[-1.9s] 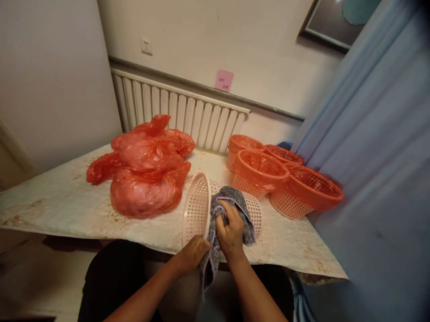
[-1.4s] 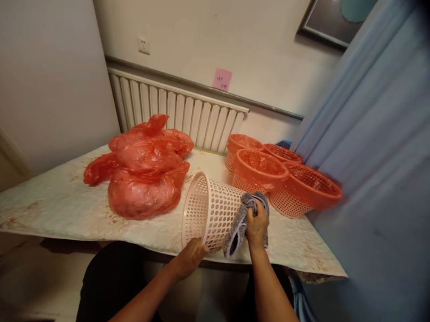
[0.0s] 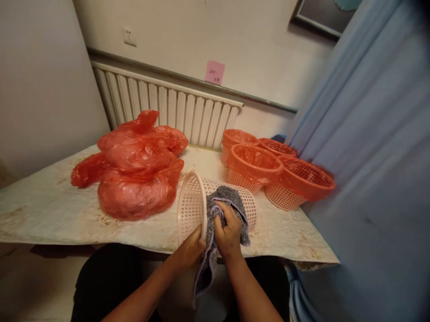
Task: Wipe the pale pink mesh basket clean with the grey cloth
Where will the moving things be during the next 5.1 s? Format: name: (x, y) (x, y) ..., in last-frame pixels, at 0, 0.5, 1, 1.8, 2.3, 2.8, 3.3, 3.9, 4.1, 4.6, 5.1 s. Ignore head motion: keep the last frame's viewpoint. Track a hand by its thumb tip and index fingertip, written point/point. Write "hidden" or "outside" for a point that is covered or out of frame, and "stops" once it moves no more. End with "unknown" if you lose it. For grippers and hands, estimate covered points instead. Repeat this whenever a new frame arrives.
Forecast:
pale pink mesh basket: (214, 211) (214, 210) (216, 211) (214, 211) (213, 209) (214, 209) (212, 204) (209, 207) (205, 205) (213, 208) (215, 205)
grey cloth: (223, 219) (237, 218) (251, 228) (224, 211) (246, 209) (252, 224) (232, 233) (218, 215) (228, 215) (249, 226) (218, 233)
left hand: (210, 235)/(218, 226) (218, 225)/(225, 220) (214, 224)/(222, 219) (213, 251)/(218, 250) (209, 250)/(221, 240) (210, 237)/(219, 229) (208, 220)/(217, 221) (203, 223)/(211, 227) (203, 228)/(215, 226) (203, 236)/(215, 231) (205, 238)/(213, 234)
right hand: (219, 215)/(213, 202) (240, 207)/(237, 196) (255, 227)/(259, 219) (218, 208)/(212, 195) (249, 198)/(247, 189) (262, 216)/(264, 206) (229, 239)/(228, 226) (218, 209)/(213, 196) (232, 200)/(230, 189) (262, 218)/(266, 209) (220, 238)/(218, 224)

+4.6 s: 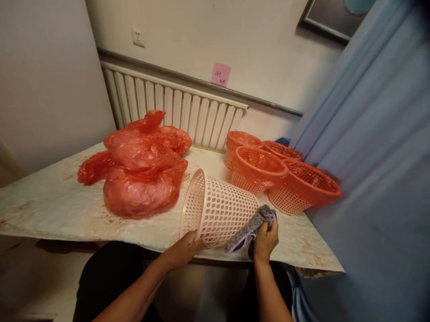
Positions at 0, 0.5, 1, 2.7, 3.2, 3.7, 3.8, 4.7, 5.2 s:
pale pink mesh basket: (218, 209) (219, 206) (219, 211) hidden (227, 217) (227, 215) (223, 215) (216, 195) (214, 184)
grey cloth: (253, 229) (223, 235) (222, 215) (228, 236) (258, 234) (251, 214) (246, 212) (247, 250) (264, 236)
left hand: (208, 238)/(220, 233) (210, 239)/(216, 235) (208, 247)/(209, 252) unknown
right hand: (267, 222)/(271, 212) (225, 240)/(222, 226) (221, 208)/(215, 195) (235, 227)/(236, 205) (265, 229)/(259, 210) (234, 217)/(225, 205) (226, 216)/(217, 206) (262, 235)/(267, 227) (275, 226)/(282, 220)

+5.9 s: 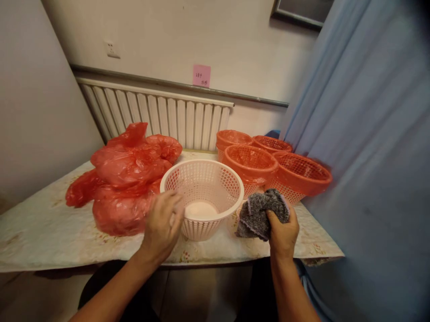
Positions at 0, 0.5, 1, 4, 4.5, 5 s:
pale pink mesh basket: (202, 199) (202, 196) (201, 196) (156, 231) stops
grey cloth: (261, 215) (229, 207) (259, 216) (238, 242) stops
empty red plastic bag: (83, 189) (83, 189) (83, 189) (29, 134) (200, 163) (231, 162)
left hand: (180, 207)/(181, 196) (204, 220)/(200, 224) (204, 219)/(201, 221) unknown
right hand: (269, 208)/(281, 198) (228, 216)/(220, 205) (271, 214)/(277, 199) (244, 197)/(248, 190) (206, 157)/(206, 146) (245, 152)/(233, 145)

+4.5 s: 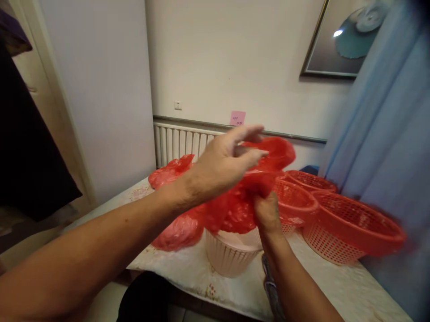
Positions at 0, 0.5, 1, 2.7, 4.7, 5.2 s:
empty red plastic bag: (242, 192) (270, 195) (261, 193) (247, 233) (271, 234) (263, 243)
left hand: (254, 152)/(263, 130) (234, 194)/(234, 189) (220, 192)/(222, 189) (217, 215)/(219, 202) unknown
right hand: (249, 189)/(249, 179) (283, 188)/(272, 180) (280, 198)/(282, 192) (279, 215)/(277, 198) (308, 177)/(300, 175) (277, 183)/(272, 185)

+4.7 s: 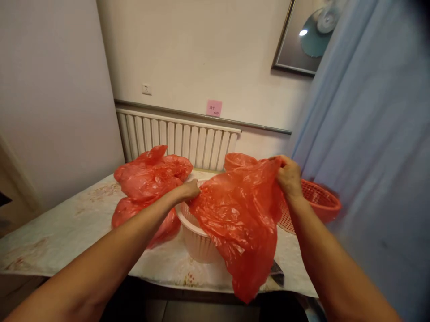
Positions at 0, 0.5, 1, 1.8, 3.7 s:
empty red plastic bag: (241, 219) (236, 228) (226, 224) (212, 207) hidden
right hand: (273, 164)/(267, 163) (248, 172)/(244, 173) (246, 179)/(244, 180) (242, 193)/(241, 194) unknown

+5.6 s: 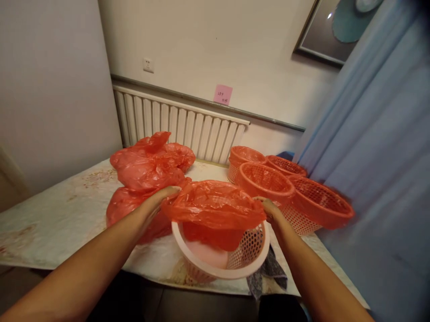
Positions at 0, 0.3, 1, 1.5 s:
empty red plastic bag: (215, 211) (217, 214) (220, 220) (221, 224)
right hand: (250, 204)/(249, 203) (256, 210)/(254, 209) (249, 232)/(245, 225) (259, 243)/(255, 248)

